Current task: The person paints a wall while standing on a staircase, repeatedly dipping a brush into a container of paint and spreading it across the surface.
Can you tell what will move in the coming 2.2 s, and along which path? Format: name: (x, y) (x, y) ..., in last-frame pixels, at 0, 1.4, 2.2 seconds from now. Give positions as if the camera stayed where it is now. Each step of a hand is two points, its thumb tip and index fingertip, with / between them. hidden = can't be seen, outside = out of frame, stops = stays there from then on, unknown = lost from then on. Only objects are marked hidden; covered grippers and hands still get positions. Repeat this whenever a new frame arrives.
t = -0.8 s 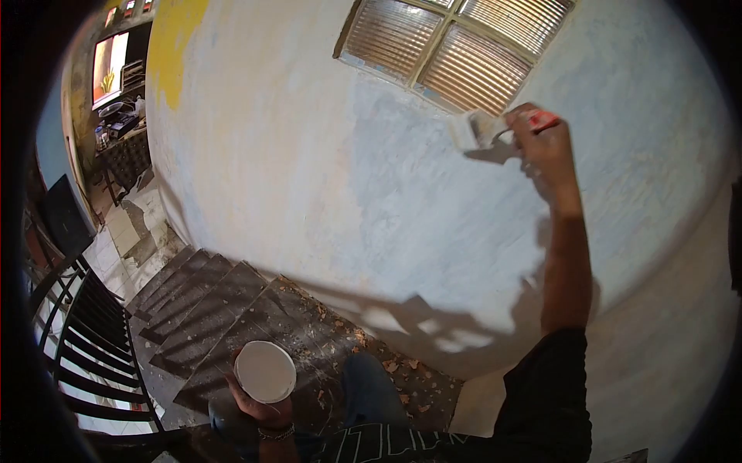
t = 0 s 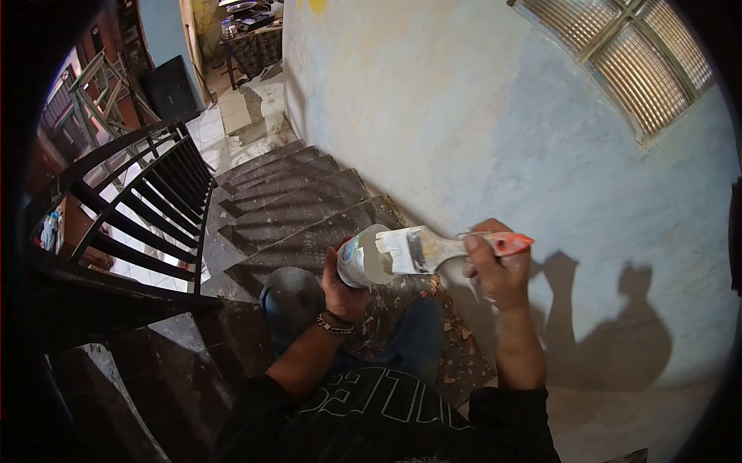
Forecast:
paintbrush with red-tipped handle: (452, 248) (647, 167) (602, 166)
small white paint container: (365, 257) (404, 215) (392, 220)
left hand: (328, 248)/(355, 238) (366, 204)/(395, 196) (351, 210)/(381, 199)
right hand: (468, 235)/(466, 247) (655, 170)/(653, 169) (607, 163)/(607, 167)

